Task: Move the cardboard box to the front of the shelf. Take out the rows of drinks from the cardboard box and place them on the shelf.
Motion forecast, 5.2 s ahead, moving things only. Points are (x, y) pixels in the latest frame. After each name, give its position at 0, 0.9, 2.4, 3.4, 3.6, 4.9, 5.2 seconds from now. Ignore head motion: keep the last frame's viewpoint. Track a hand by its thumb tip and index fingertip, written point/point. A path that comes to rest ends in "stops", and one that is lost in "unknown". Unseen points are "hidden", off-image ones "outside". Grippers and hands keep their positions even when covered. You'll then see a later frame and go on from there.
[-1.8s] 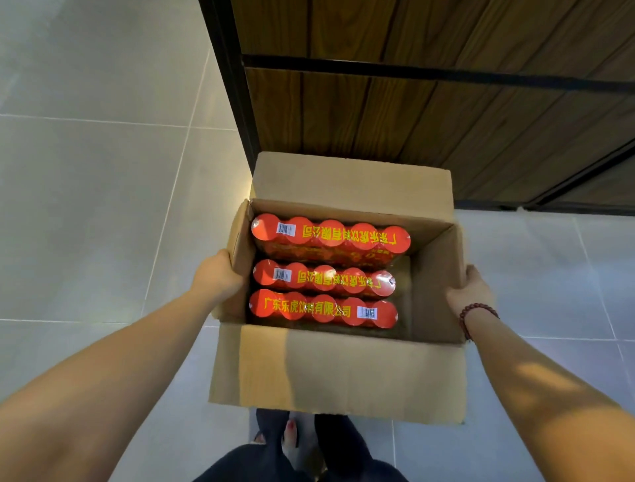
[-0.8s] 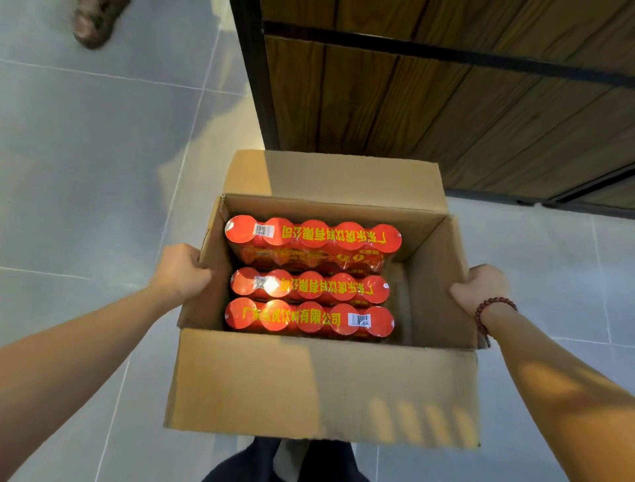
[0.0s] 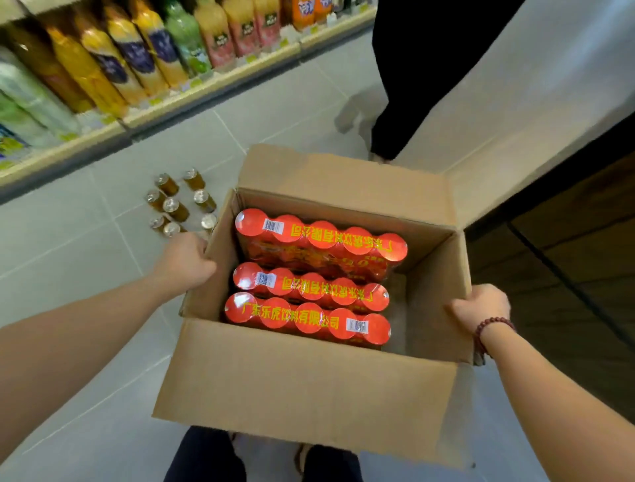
open cardboard box: (322, 298) outside outside outside stops
red five-can drink pack: (319, 242) (319, 242) (319, 242) (319, 242) outside outside outside
left hand: (208, 263)/(200, 271) outside outside outside outside outside outside
right hand: (448, 299)/(460, 306) (46, 196)/(40, 197) outside outside outside outside outside

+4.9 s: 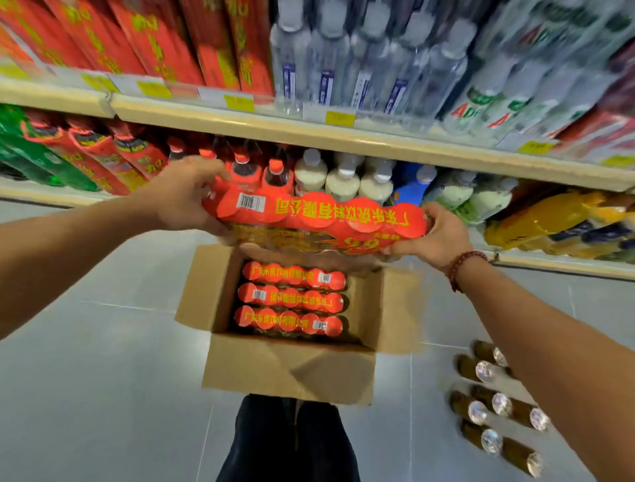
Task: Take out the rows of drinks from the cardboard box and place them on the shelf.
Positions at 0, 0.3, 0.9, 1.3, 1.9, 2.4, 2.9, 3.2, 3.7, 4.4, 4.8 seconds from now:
red five-can drink pack: (317, 219) (359, 64) hidden hidden hidden hidden hidden hidden hidden hidden hidden
left hand: (228, 247)/(227, 193) (151, 62)/outside unknown
right hand: (384, 248)/(407, 218) (529, 124)/(534, 74) unknown

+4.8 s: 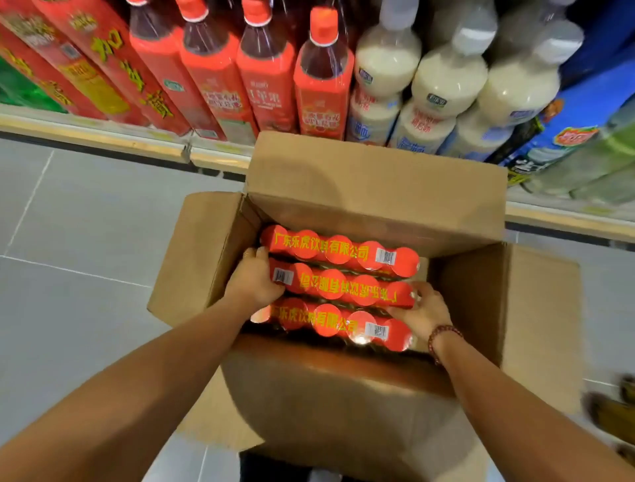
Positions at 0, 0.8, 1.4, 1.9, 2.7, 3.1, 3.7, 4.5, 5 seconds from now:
right hand: (382, 311)/(402, 290) (390, 312)/(417, 282) unknown

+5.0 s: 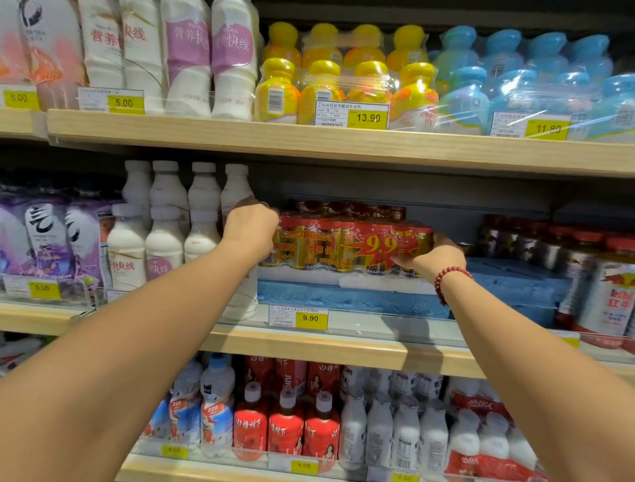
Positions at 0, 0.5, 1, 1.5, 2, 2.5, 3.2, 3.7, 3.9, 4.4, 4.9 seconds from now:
red five-can drink pack: outside outside outside outside outside outside outside outside outside (329, 461) (379, 253)
left hand: (268, 243)/(265, 223) (272, 242)/(265, 215) (246, 350)/(241, 339) outside outside outside outside outside outside (218, 335)/(217, 277) (299, 240)/(276, 220)

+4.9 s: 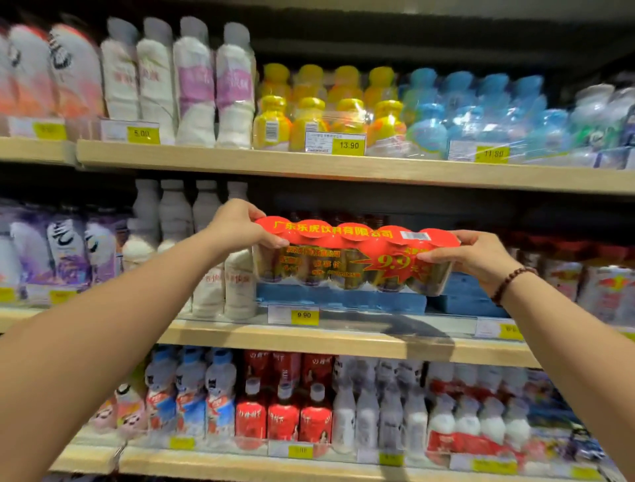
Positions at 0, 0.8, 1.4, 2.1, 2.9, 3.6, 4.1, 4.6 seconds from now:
red five-can drink pack: (355, 255) (347, 290) (348, 296) hidden hidden hidden hidden hidden
left hand: (293, 247)/(273, 230) (290, 278)/(269, 272) (286, 281)/(272, 272) outside outside outside outside outside
right hand: (422, 259)/(423, 240) (394, 289)/(412, 279) (394, 291)/(413, 281) outside outside outside outside outside

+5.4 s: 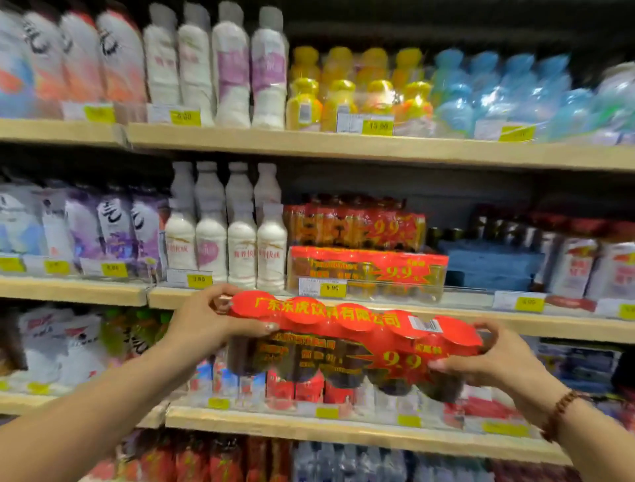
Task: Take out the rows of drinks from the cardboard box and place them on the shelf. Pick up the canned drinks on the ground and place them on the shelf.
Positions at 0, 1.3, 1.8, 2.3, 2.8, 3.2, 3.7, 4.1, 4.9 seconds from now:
red five-can drink pack: (352, 343) (374, 222) (374, 224) (376, 225) (366, 227) (366, 227) hidden hidden hidden
left hand: (274, 332)/(254, 303) (321, 199)/(281, 196) (322, 200)/(292, 204) (323, 202)/(297, 209) (355, 233)/(347, 236) (474, 354)/(465, 348) outside outside outside
right hand: (444, 385)/(449, 331) (425, 220)/(449, 207) (426, 222)/(445, 223) (427, 221)/(446, 215) (475, 272)/(487, 268) (608, 414)/(627, 415) outside outside outside

